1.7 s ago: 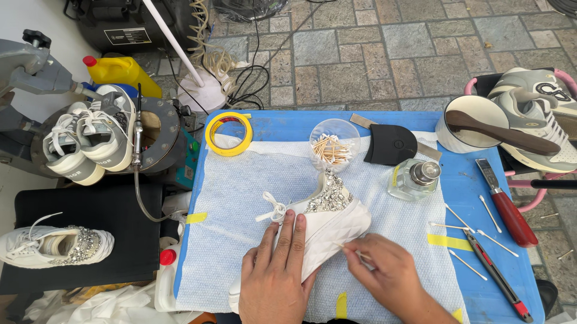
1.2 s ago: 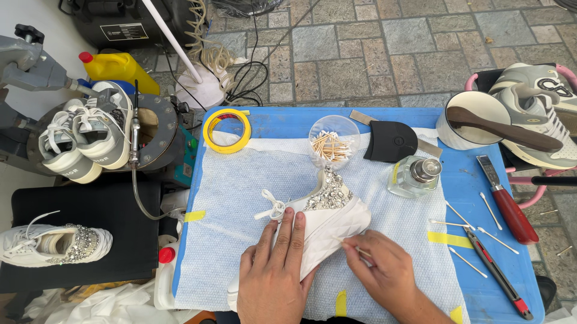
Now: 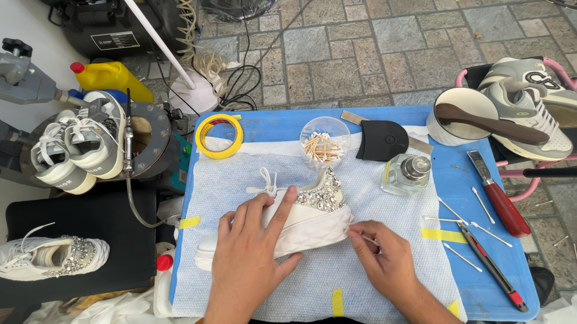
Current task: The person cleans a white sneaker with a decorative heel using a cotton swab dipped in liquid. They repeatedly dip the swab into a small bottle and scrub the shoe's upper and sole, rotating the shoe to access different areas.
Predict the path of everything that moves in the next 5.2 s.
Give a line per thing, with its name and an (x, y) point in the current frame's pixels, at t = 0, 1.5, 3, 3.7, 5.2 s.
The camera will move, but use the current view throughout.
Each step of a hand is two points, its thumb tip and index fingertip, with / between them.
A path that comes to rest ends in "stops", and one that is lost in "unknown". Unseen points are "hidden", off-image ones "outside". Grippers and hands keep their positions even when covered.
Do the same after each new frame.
wooden cotton swab: (364, 237) (369, 231) (368, 234) (368, 234) (357, 247)
left hand: (299, 260)/(293, 186) (318, 261)/(302, 185) stops

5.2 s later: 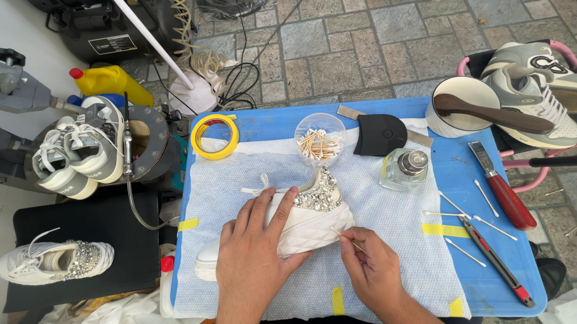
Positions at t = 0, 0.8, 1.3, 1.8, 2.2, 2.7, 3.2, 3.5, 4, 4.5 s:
wooden cotton swab: (352, 243) (357, 242) (359, 244) (363, 239) (343, 254) (345, 254) (350, 235) (343, 234) (326, 241) (348, 241)
right hand: (345, 240)/(347, 231) (344, 240)/(348, 233) (342, 244)/(348, 238) (347, 240)/(353, 234) (337, 252)/(344, 244) (335, 252)/(342, 245) (344, 240)/(346, 230) (338, 241)/(339, 230) (329, 248)/(331, 238) (348, 247)/(349, 237)

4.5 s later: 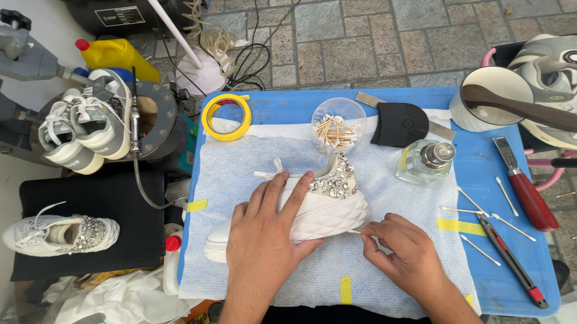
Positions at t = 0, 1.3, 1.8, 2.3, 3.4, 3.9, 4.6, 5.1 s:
wooden cotton swab: (363, 233) (365, 237) (373, 237) (378, 230) (385, 229) (385, 225) (348, 240) (407, 232)
right hand: (363, 240)/(365, 229) (358, 237)/(363, 230) (358, 236)/(361, 229) (367, 231)/(366, 228) (369, 228)/(372, 230) (373, 223)/(371, 225) (344, 245)/(350, 239) (408, 234)/(411, 228)

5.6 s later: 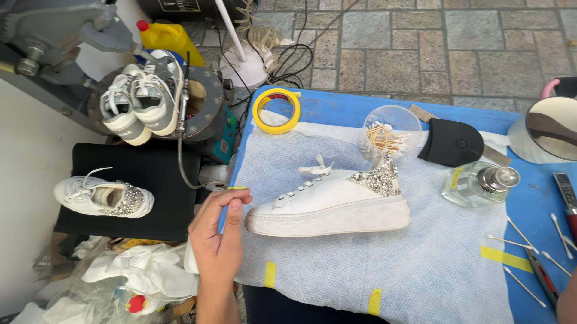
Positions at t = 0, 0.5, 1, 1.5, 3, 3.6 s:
white sneaker with rhinestone heel: (332, 203) (333, 207) (319, 227) (309, 220) (322, 211) (323, 209)
left hand: (241, 200)/(247, 191) (235, 215)/(261, 202) (235, 253)/(250, 245) (325, 293)/(288, 266) (301, 187)/(300, 182) (301, 189)/(295, 176)
right hand: (543, 238)/(553, 238) (426, 228)/(435, 208) (384, 211)/(388, 179) (328, 174)/(335, 145) (410, 137)/(402, 126) (497, 159)/(493, 155)

